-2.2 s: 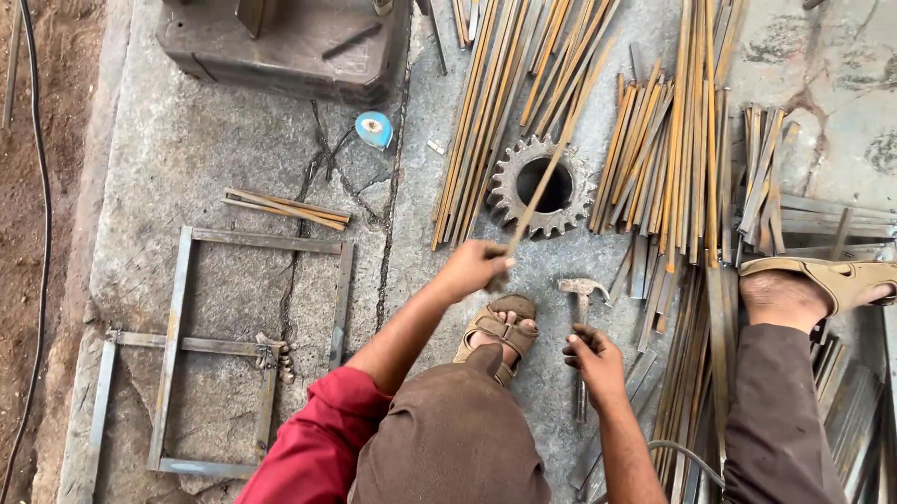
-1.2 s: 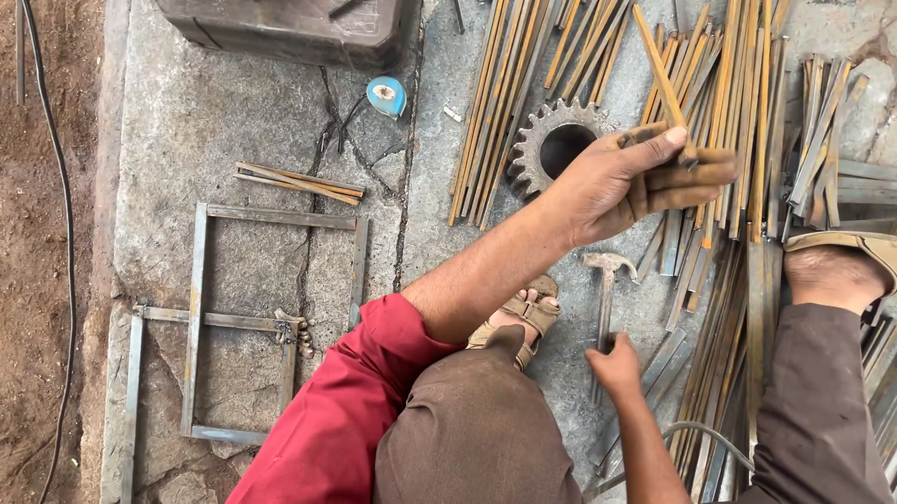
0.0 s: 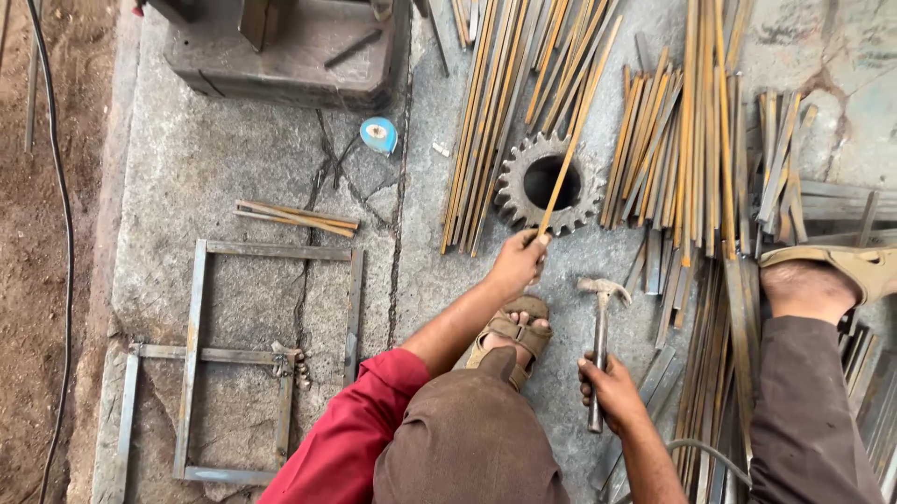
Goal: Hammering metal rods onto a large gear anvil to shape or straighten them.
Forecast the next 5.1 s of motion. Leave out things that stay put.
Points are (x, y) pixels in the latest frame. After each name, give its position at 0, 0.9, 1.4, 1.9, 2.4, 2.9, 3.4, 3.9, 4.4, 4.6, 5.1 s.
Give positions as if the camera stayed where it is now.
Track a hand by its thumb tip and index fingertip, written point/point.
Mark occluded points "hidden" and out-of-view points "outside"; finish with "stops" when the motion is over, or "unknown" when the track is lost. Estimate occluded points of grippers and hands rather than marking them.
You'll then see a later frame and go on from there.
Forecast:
claw hammer: (600, 340) (603, 354) (603, 354) (603, 354) (597, 346) (611, 339) (738, 283) (689, 207) (619, 316) (593, 342) (593, 344)
rusty square metal rod: (579, 129) (566, 73) stops
rusty square metal rod: hidden hidden (619, 158) (596, 184) (653, 145) (601, 180) (590, 158) (583, 174) (579, 164) (611, 164) (641, 143)
left hand: (550, 242)/(554, 243) (507, 290)/(505, 283) (521, 283)/(521, 282) (564, 292)/(569, 300) (667, 186)/(685, 201) (589, 237)/(588, 253) (536, 270)/(531, 270) (525, 303)/(531, 310) (544, 254)/(556, 262) (612, 201)/(627, 224) (648, 172)/(677, 183)
right hand: (581, 363)/(584, 357) (671, 253)/(687, 251) (559, 282)/(559, 268) (564, 320)/(555, 316) (579, 384)/(603, 377) (599, 354)/(599, 355) (644, 280)/(662, 275) (631, 246)/(642, 243) (598, 358)/(602, 363) (581, 376)/(590, 386) (581, 380)/(595, 388)

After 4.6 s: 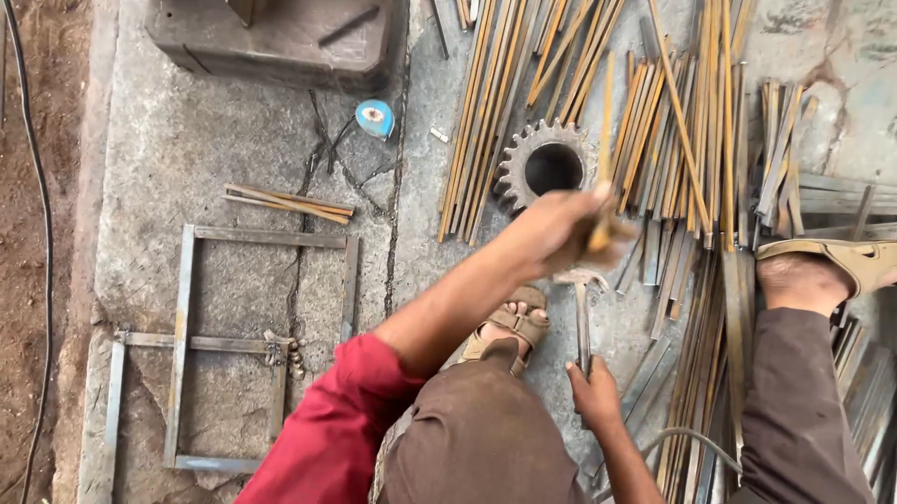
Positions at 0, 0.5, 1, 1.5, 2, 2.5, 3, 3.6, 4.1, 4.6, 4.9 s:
claw hammer: (582, 329) (582, 331) (582, 331) (581, 334) (605, 317) (584, 209) (597, 200) (617, 261) (604, 341) stops
rusty square metal rod: (605, 147) (637, 125) (634, 126) (637, 127) (568, 154) (521, 216) (514, 252) (530, 223) (630, 156) (637, 161) (638, 161)
left hand: (606, 185)/(620, 209) (644, 155)/(671, 166) (644, 159)/(680, 165) (643, 162)/(664, 164) (538, 242)/(548, 234) (450, 356)/(448, 314) (438, 340)/(455, 347) (478, 332)/(479, 314) (638, 186)/(660, 204) (645, 196)/(666, 204) (644, 193)/(668, 202)
right hand: (570, 362)/(578, 372) (569, 366)/(583, 375) (569, 368)/(581, 371) (568, 361)/(565, 356) (591, 356)/(591, 347) (594, 256)/(612, 248) (594, 249)/(610, 250) (601, 299)/(607, 318) (589, 368)/(594, 380) stops

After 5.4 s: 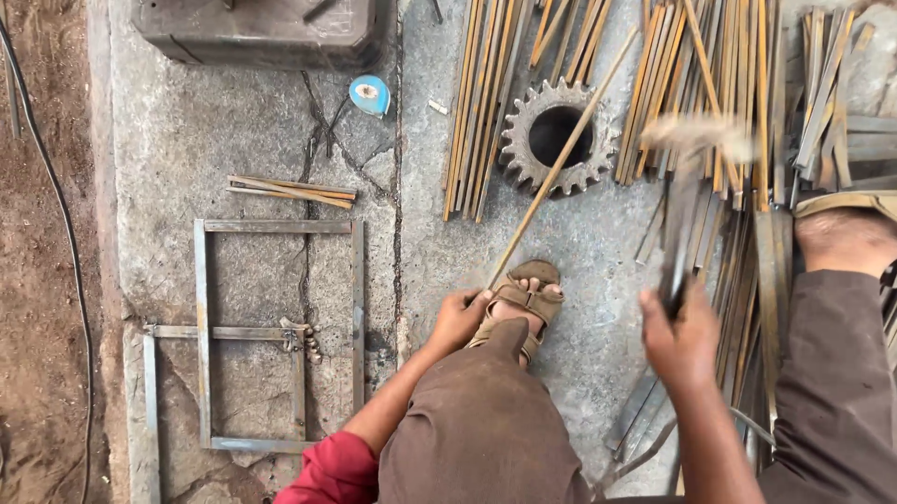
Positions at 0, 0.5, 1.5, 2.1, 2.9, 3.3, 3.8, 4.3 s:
claw hammer: (681, 210) (662, 202) (618, 324) (618, 325) (620, 168) (630, 121) (589, 286) (589, 286)
rusty square metal rod: (562, 160) (552, 169) (654, 136) (646, 138) (533, 211) (532, 202) (517, 208) (464, 58)
left hand: (488, 295)/(490, 303) (487, 294)/(493, 307) (667, 171)/(689, 190) (659, 180)/(692, 195) (472, 327)/(472, 341) (437, 335)/(451, 337) (462, 277)/(451, 279) (461, 236)/(454, 206)
right hand: (640, 302)/(651, 289) (621, 272)/(638, 268) (602, 355)/(610, 362) (600, 352)/(606, 360) (606, 238)/(627, 231) (624, 197)/(646, 193) (618, 298)/(635, 265) (600, 297)/(599, 284)

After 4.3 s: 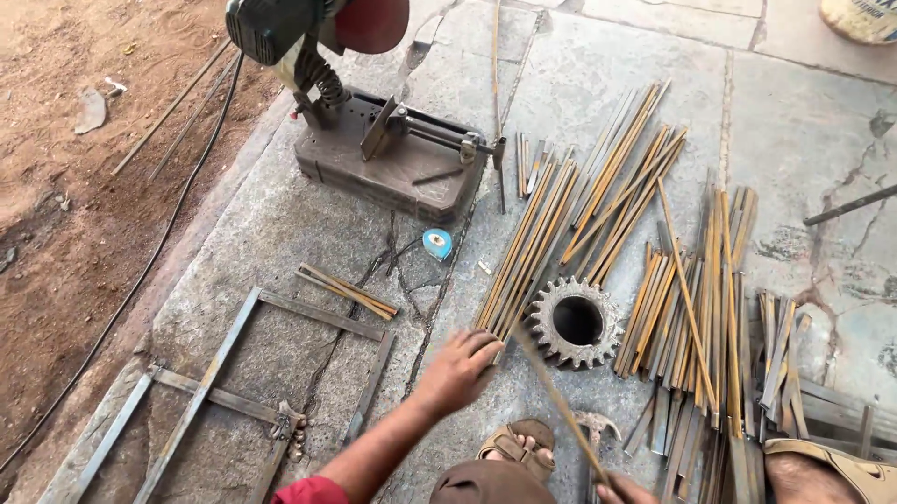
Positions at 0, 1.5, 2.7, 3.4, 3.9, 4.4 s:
claw hammer: (593, 465) (601, 498) (675, 383) (605, 491) (595, 482) (595, 485)
rusty square metal rod: (561, 403) (645, 329) (574, 362) (626, 342) (650, 336) (652, 339)
left hand: (500, 368)/(500, 344) (653, 365)/(673, 374) (496, 466)/(500, 460) (634, 378)/(649, 392) (665, 355)/(681, 376) (669, 360)/(677, 387)
right hand: (597, 485)/(596, 472) outside (631, 421)/(645, 421) outside outside outside

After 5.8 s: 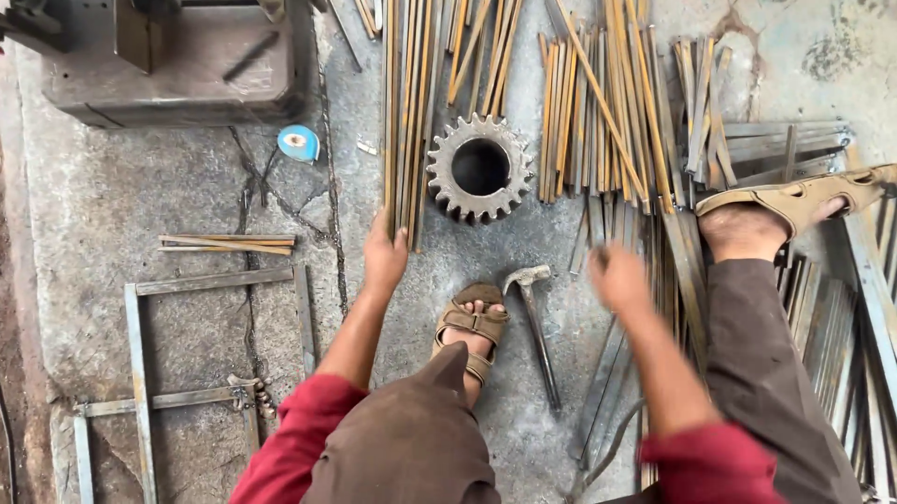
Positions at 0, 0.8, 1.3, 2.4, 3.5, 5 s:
claw hammer: (535, 329) (535, 329) (535, 329) (535, 329) (517, 317) (530, 319)
long rusty square metal rod: (601, 101) (499, 161) (490, 161) (568, 241) (495, 204) (501, 191)
left hand: (402, 229)/(385, 205) (461, 276)/(462, 269) (476, 304)/(475, 301) (540, 349)/(537, 338) (483, 314)/(487, 307) (489, 311)/(492, 307)
right hand: (592, 256)/(599, 252) (474, 283)/(484, 276) (508, 324)/(508, 315) unknown

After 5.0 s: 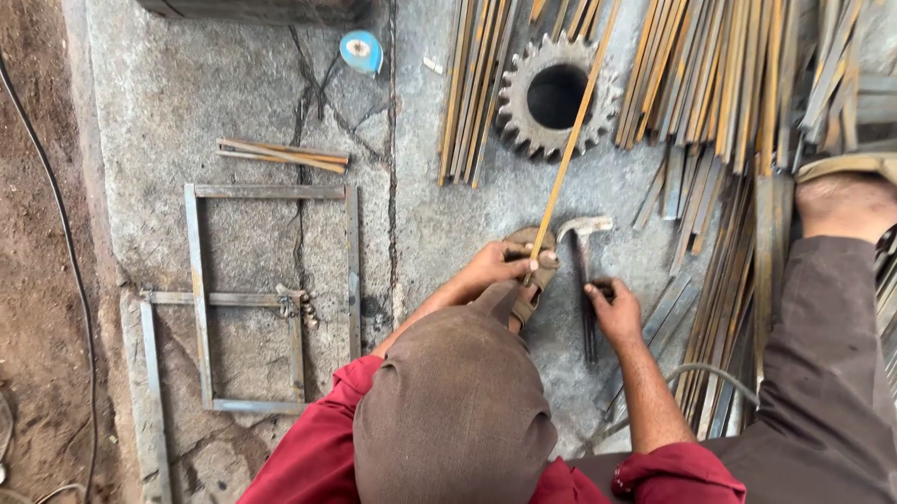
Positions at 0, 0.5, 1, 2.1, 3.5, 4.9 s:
claw hammer: (584, 280) (587, 279) (593, 288) (593, 288) (593, 288) (623, 270)
long rusty square metal rod: (577, 126) (573, 143) (589, 112) outside stops
rusty square metal rod: hidden hidden hidden (758, 19) (666, 58) (612, 39)
left hand: (534, 263)/(537, 259) (513, 247)/(521, 252) (510, 250)/(517, 254) (493, 251)/(497, 249) (667, 127)/(673, 152) (568, 169)/(537, 175)
right hand: (588, 288)/(596, 283) (588, 289)/(596, 284) (531, 269)/(536, 248) (714, 146)/(736, 135) (686, 243)/(664, 248) (611, 322)/(616, 304)

